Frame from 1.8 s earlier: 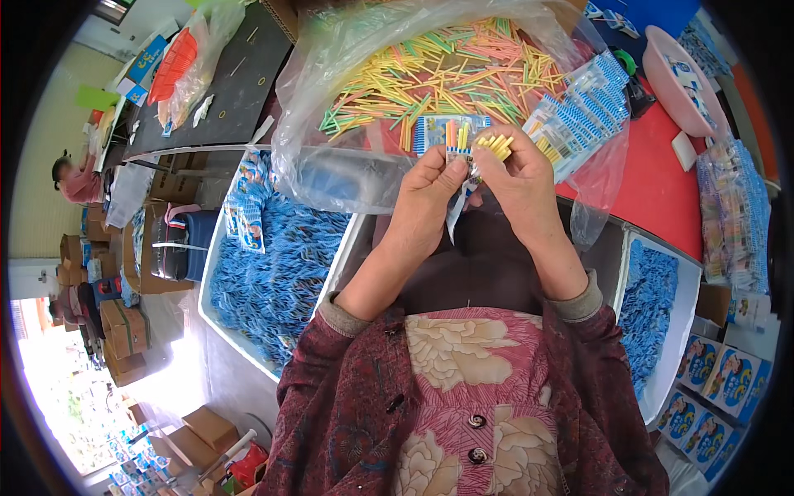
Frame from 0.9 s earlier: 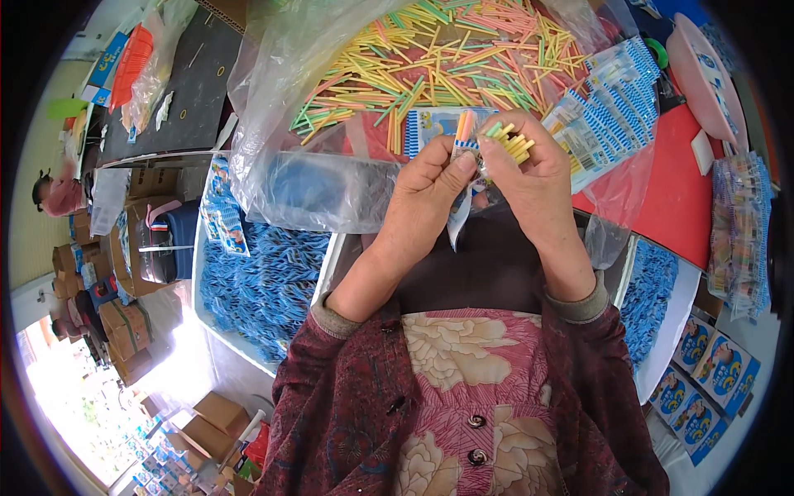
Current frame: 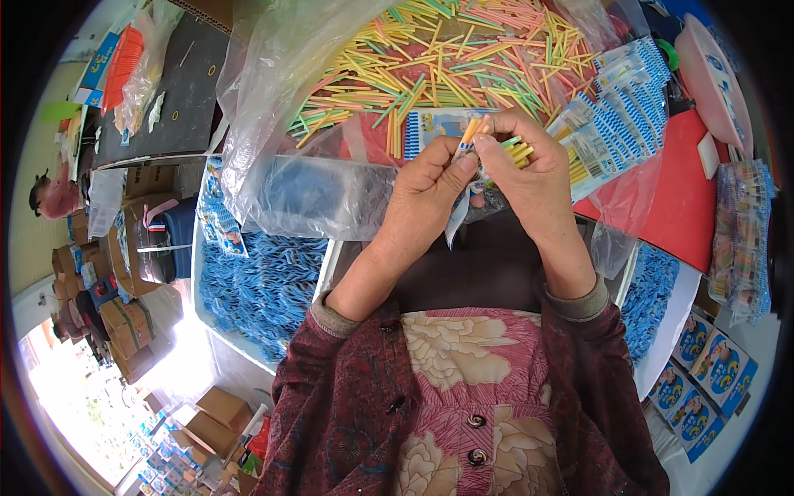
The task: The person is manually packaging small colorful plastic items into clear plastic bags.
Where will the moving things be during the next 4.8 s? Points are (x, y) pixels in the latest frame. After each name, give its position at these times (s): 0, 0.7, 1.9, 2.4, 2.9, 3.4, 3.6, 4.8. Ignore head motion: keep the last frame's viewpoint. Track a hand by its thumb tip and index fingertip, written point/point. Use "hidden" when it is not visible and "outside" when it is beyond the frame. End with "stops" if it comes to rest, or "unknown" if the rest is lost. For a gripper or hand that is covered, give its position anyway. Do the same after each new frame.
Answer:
blue and white printed plastic packet: (464, 190) (460, 179) (443, 162) (527, 160) (611, 163) (580, 173) (569, 172) (561, 177)
bunch of mostly yellow sticks: (509, 150) (494, 140) (460, 108) (500, 167) (582, 164) (568, 178) (559, 177) hidden
blue and white printed plastic packet: (444, 128) (444, 128) (444, 128) (444, 128) (444, 128) (444, 128) (469, 140) (456, 145)
left hand: (467, 158)/(483, 152) (461, 148)/(475, 149) (450, 128)/(455, 111) (480, 136)/(479, 107) (561, 160)/(557, 138) (549, 160)/(559, 138) (484, 140)/(491, 112) (451, 145)/(443, 118)
right hand: (479, 139)/(479, 133) (484, 136)/(484, 130) (489, 118)/(478, 95) (524, 143)/(513, 99) (592, 152)/(594, 118) (570, 176)/(575, 133) (564, 181)/(571, 138) (476, 138)/(476, 128)

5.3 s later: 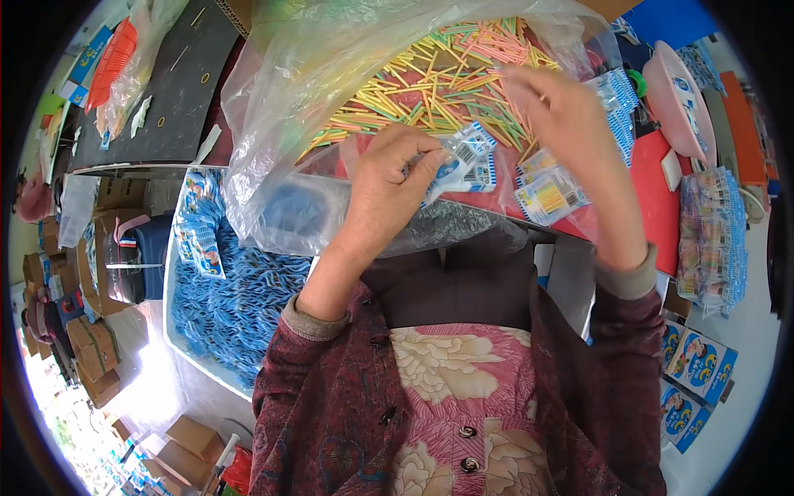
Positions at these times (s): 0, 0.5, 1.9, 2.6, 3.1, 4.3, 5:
blue and white printed plastic packet: (455, 159) (456, 160) (427, 124) (437, 94) (426, 91) (391, 107) (433, 107)
bunch of mostly pink sticks: (494, 45) (497, 45) (525, 57) (510, 69) (485, 81) hidden (485, 96)
left hand: (441, 158)/(439, 155) (440, 164)/(437, 159) (411, 128)/(422, 123) (425, 88)/(456, 72) (419, 90)/(445, 68) (364, 104)/(376, 98) (419, 100)/(454, 81)
right hand: (512, 90)/(510, 68) (503, 57)/(502, 31) (502, 55)/(497, 61) (490, 63)/(483, 64) (461, 67)/(458, 58) (448, 105)/(459, 100) (499, 73)/(473, 75)

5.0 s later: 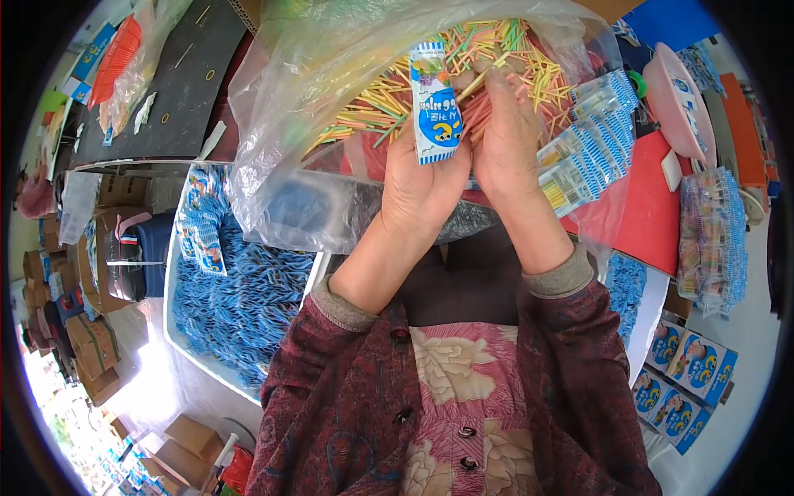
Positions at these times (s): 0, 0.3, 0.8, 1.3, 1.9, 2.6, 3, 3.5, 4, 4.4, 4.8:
blue and white printed plastic packet: (434, 104) (429, 94) (467, 108) (505, 155) (485, 164) (462, 142) (470, 163) (449, 223) (436, 254) (433, 249) (452, 245)
bunch of mostly pink sticks: (485, 94) (487, 99) (543, 75) (526, 90) (503, 113) (530, 117) (549, 110) (511, 133) (484, 152) (461, 142) (462, 139)
left hand: (421, 98)/(455, 79) (415, 94)/(441, 81) (439, 104)/(445, 104) (485, 148)/(483, 154) (468, 147)/(468, 147) (439, 133)/(435, 126) (451, 158)/(448, 149) (464, 143)/(469, 147) (492, 187)/(486, 194) (479, 161)/(482, 176) (477, 155)/(483, 152)
right hand: (499, 71)/(474, 73) (481, 65)/(461, 65) (509, 59)/(503, 46) (545, 61)/(533, 52) (478, 109)/(467, 106) (544, 86)/(520, 77) (592, 83)/(551, 76) (522, 91)/(486, 99) (464, 132)/(442, 145) (485, 129)/(455, 121) (482, 140)/(482, 124)

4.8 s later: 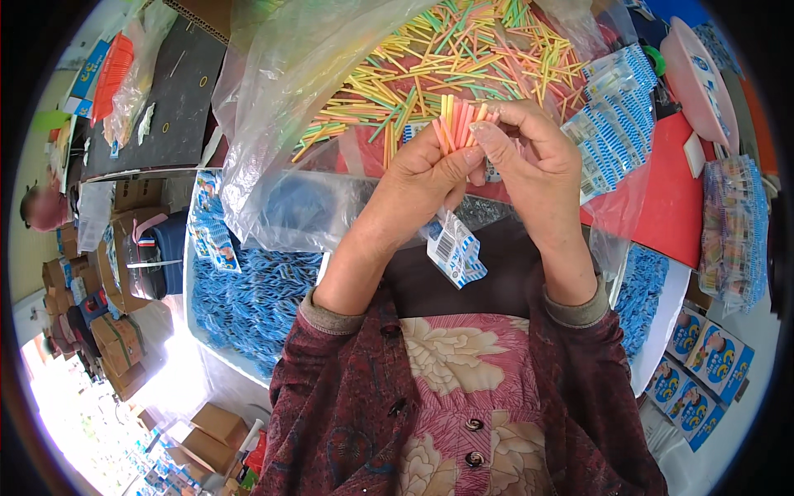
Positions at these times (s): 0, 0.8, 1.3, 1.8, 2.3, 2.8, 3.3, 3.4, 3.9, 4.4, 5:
blue and white printed plastic packet: (452, 246) (458, 239) (460, 241) (471, 245) (464, 243) stops
left hand: (476, 148)/(484, 143) (466, 128)/(483, 134) (474, 132)/(486, 135) (474, 138)/(478, 138) (473, 135)/(482, 135) (483, 149)/(491, 141) (484, 145)/(485, 125) (480, 144)/(484, 126) (472, 140)/(481, 126) (476, 140)/(487, 126) (480, 138)/(493, 137)
right hand: (480, 131)/(479, 114) (487, 143)/(480, 118) (497, 137)/(493, 110) (492, 134)/(487, 116) (491, 134)/(486, 113) (482, 136)/(479, 117) (487, 136)/(483, 120) (485, 136)/(480, 119) (480, 140)/(477, 117) (481, 135)/(477, 117) (486, 132)/(479, 111)

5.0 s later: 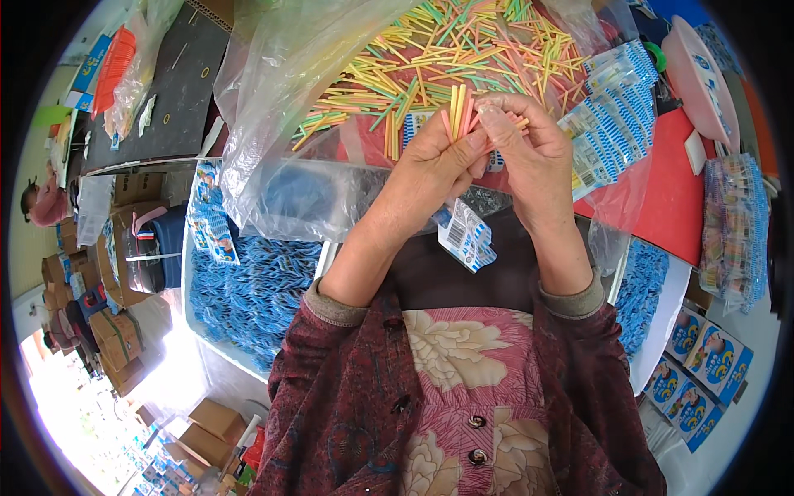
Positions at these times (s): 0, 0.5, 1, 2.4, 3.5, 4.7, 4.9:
blue and white printed plastic packet: (464, 234) (457, 235) (454, 236) (456, 236) (441, 224) (450, 173) (446, 146)
bunch of mostly pink sticks: (462, 119) (463, 121) (467, 123) (480, 136) (474, 113) (549, 89) (533, 103)
left hand: (481, 125)/(494, 126) (484, 132)/(493, 135) (489, 137)/(492, 141) (493, 140)/(501, 146) (464, 114)/(473, 149) (420, 84)/(434, 78) (395, 70)/(404, 64)
right hand: (488, 120)/(480, 100) (479, 123)/(474, 99) (478, 119)/(473, 106) (491, 111)/(480, 105) (515, 89)/(487, 80) (541, 77)/(517, 85) (515, 105)/(499, 116)

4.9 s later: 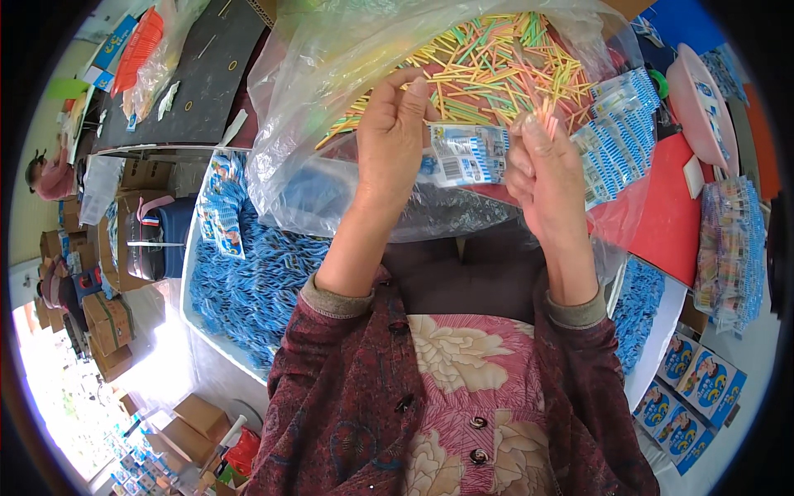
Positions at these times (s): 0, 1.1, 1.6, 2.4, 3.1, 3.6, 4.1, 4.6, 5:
blue and white printed plastic packet: (462, 156) (461, 159) (470, 158) (484, 166) (478, 149) (482, 158) (463, 181) (471, 170) (494, 183)
bunch of mostly pink sticks: (543, 122) (528, 149) (562, 131) (576, 131) (573, 144) (541, 149) (527, 158) (570, 165) (610, 153)
left hand: (422, 82)/(429, 78) (455, 144)/(451, 135) (461, 148)/(461, 140) (467, 151)/(468, 148) (461, 132)/(459, 132) (467, 133)/(459, 137) (459, 174)/(465, 170) (465, 170)/(463, 156) (479, 174)/(480, 154)
right hand: (527, 122)/(512, 132) (496, 157)/(490, 140) (530, 121)/(528, 151) (599, 92)/(543, 107) (540, 118)/(520, 124) (508, 127)/(501, 133) (489, 150)/(487, 157) (520, 151)/(515, 168) (640, 121)/(586, 125)

